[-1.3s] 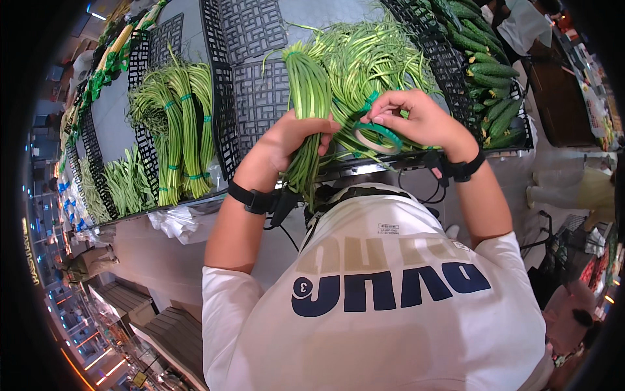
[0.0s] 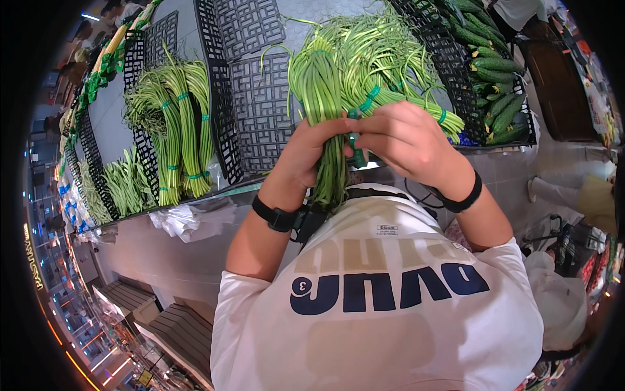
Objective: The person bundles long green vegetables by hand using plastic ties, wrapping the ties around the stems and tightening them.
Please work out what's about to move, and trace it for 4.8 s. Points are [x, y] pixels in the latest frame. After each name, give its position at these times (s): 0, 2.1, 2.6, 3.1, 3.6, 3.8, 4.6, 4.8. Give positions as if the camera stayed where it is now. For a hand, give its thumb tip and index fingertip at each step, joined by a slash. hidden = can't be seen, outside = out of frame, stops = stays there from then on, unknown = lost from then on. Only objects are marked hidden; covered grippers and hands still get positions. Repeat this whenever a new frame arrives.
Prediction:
bunch of green garlic scapes: [324, 109] [341, 137] [344, 133] [328, 116] [323, 118] [322, 118] [306, 151] [305, 148]
roll of green tape: [357, 143] [368, 154] [377, 158] [359, 144] [367, 143] [347, 149] [306, 155] [297, 157]
left hand: [347, 117]/[350, 118] [374, 157]/[365, 160] [378, 160]/[369, 161] [317, 114]/[342, 152] [317, 118]/[330, 159] [313, 121]/[332, 163] [307, 171]/[320, 190] [306, 172]/[318, 187]
right hand: [376, 149]/[364, 138] [337, 134]/[321, 133] [331, 125]/[326, 116] [366, 157]/[371, 155] [365, 140]/[369, 147] [339, 140]/[334, 147] [316, 176]/[310, 184] [319, 162]/[310, 175]

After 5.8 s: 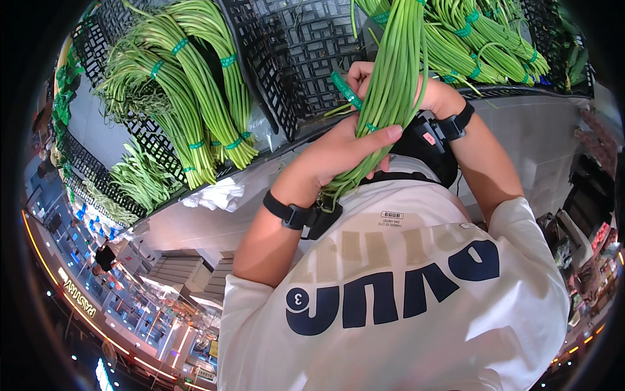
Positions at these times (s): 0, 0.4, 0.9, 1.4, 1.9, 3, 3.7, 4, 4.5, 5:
bunch of green garlic scapes: [390, 93] [383, 93] [386, 101] [370, 99] [367, 102] [397, 98] [395, 94] [395, 90] [395, 80] [388, 87]
roll of green tape: [347, 92] [341, 99] [328, 110] [318, 102] [299, 110] [425, 170] [428, 151] [425, 149] [405, 140] [374, 114]
left hand: [398, 127]/[392, 139] [390, 127]/[390, 133] [402, 138]/[397, 128] [390, 132]/[391, 130] [387, 134]/[391, 131] [399, 141]/[393, 133] [379, 122]/[369, 114] stops
right hand: [365, 105]/[359, 101] [359, 103]/[341, 86] [357, 90]/[352, 85] [300, 112]/[321, 105] [274, 121]/[303, 114] [400, 184]/[421, 147] [405, 119]/[395, 142] [409, 124]/[401, 139] [375, 123]/[385, 139] [328, 99]/[342, 112]

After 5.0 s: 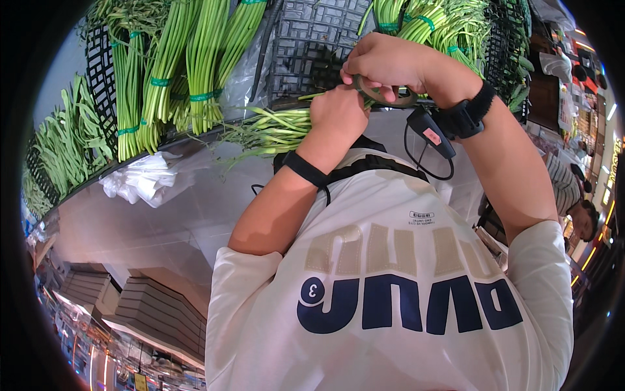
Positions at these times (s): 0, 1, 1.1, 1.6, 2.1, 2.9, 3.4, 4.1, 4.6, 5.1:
bunch of green garlic scapes: [379, 82] [379, 75] [383, 77] [385, 69] [381, 64] [378, 76] [389, 74] [385, 76] [374, 73] [382, 65]
roll of green tape: [389, 92] [420, 119] [421, 120] [425, 126] [414, 109] hidden hidden hidden hidden hidden
left hand: [361, 108]/[352, 99] [366, 121]/[358, 113] [365, 124]/[361, 115] [365, 114]/[363, 106] [367, 108]/[362, 103] [377, 110]/[371, 109] [389, 115]/[389, 112] [379, 118]/[380, 116] [369, 114]/[374, 108] [378, 105]/[385, 96]
right hand: [349, 67]/[354, 84] [399, 98]/[394, 113] [406, 101]/[403, 116] [392, 86]/[391, 106] [384, 80]/[386, 101] [405, 109]/[402, 125] [408, 105]/[403, 121] [393, 102]/[386, 116] [402, 107]/[395, 122] [384, 99]/[379, 115]

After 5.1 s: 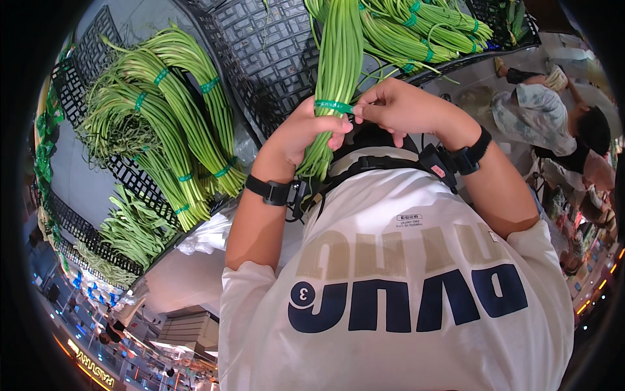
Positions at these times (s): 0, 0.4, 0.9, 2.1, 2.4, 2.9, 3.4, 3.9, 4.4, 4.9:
bunch of green garlic scapes: [337, 83] [320, 83] [304, 82] [324, 98] [320, 98] [326, 105] [302, 88] [275, 101] [283, 99] [281, 102]
roll of green tape: hidden hidden hidden [390, 144] [382, 158] [368, 144] [334, 117] [333, 123] [331, 129] [330, 135]
left hand: [349, 125]/[358, 107] [330, 120]/[347, 90] [309, 97]/[307, 94] [339, 133]/[334, 126] [332, 133]/[329, 128] [333, 139]/[334, 132] [278, 103]/[315, 107] [257, 108]/[282, 118] [285, 106]/[294, 120] [295, 102]/[291, 127]
right hand: [359, 110]/[363, 124] [333, 106]/[340, 108] [320, 108]/[330, 103] [358, 135]/[358, 141] [355, 139]/[352, 141] [340, 130]/[340, 139] [302, 116]/[302, 110] [279, 123]/[294, 115] [300, 133]/[303, 130] [316, 136]/[299, 141]

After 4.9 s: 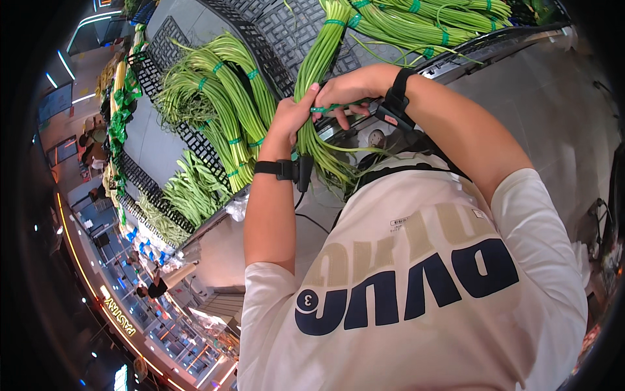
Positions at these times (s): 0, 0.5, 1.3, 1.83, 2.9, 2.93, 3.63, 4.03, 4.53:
bunch of green garlic scapes: [307, 86] [303, 83] [307, 81] [308, 85] [358, 6] [365, 3] outside outside outside
roll of green tape: [344, 110] [349, 112] [345, 114] [350, 121] [431, 75] [438, 78] [475, 45] [465, 31] [407, 27]
left hand: [316, 85]/[318, 107] [312, 82]/[316, 101] [310, 78]/[315, 99] [310, 85]/[320, 104] outside/[378, 23] outside/[383, 20] outside outside outside
right hand: [327, 109]/[321, 117] [326, 111]/[327, 117] [322, 110]/[324, 114] [327, 115]/[331, 120] [419, 62]/[415, 46] [415, 59]/[412, 43] [453, 25]/[447, 24] outside/[438, 10] outside/[383, 13]

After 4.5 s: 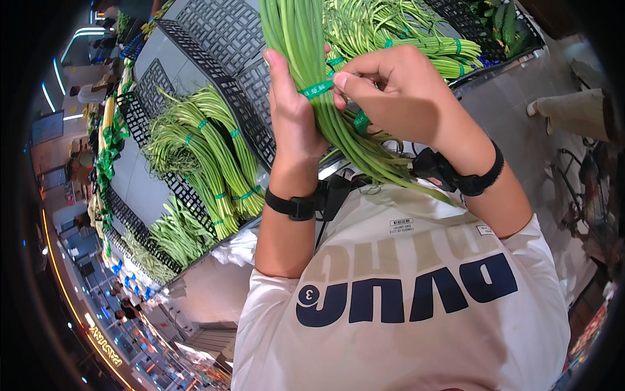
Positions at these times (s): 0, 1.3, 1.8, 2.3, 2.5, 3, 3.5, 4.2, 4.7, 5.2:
bunch of green garlic scapes: [309, 66] [390, 86] [428, 109] [377, 66] [373, 55] [395, 36] [406, 104] [331, 96] [233, 213] [180, 194]
roll of green tape: [369, 117] [436, 145] [463, 136] [483, 108] [480, 114] hidden hidden hidden hidden [227, 220]
left hand: [259, 52]/[320, 45] [366, 71]/[414, 75] [396, 99]/[442, 113] [374, 53]/[394, 61] [356, 37]/[391, 54] [346, 58]/[350, 35] [386, 110]/[396, 92] [348, 178]/[351, 136] [243, 219]/[232, 210] [170, 190]/[170, 189]
right hand: [343, 84]/[349, 101] [418, 119]/[416, 124] [423, 133]/[430, 122] [445, 85]/[466, 93] [445, 80]/[457, 91] [467, 80]/[484, 37] [426, 156]/[432, 112] [375, 150]/[367, 126] [230, 206]/[230, 150] [199, 233]/[207, 201]

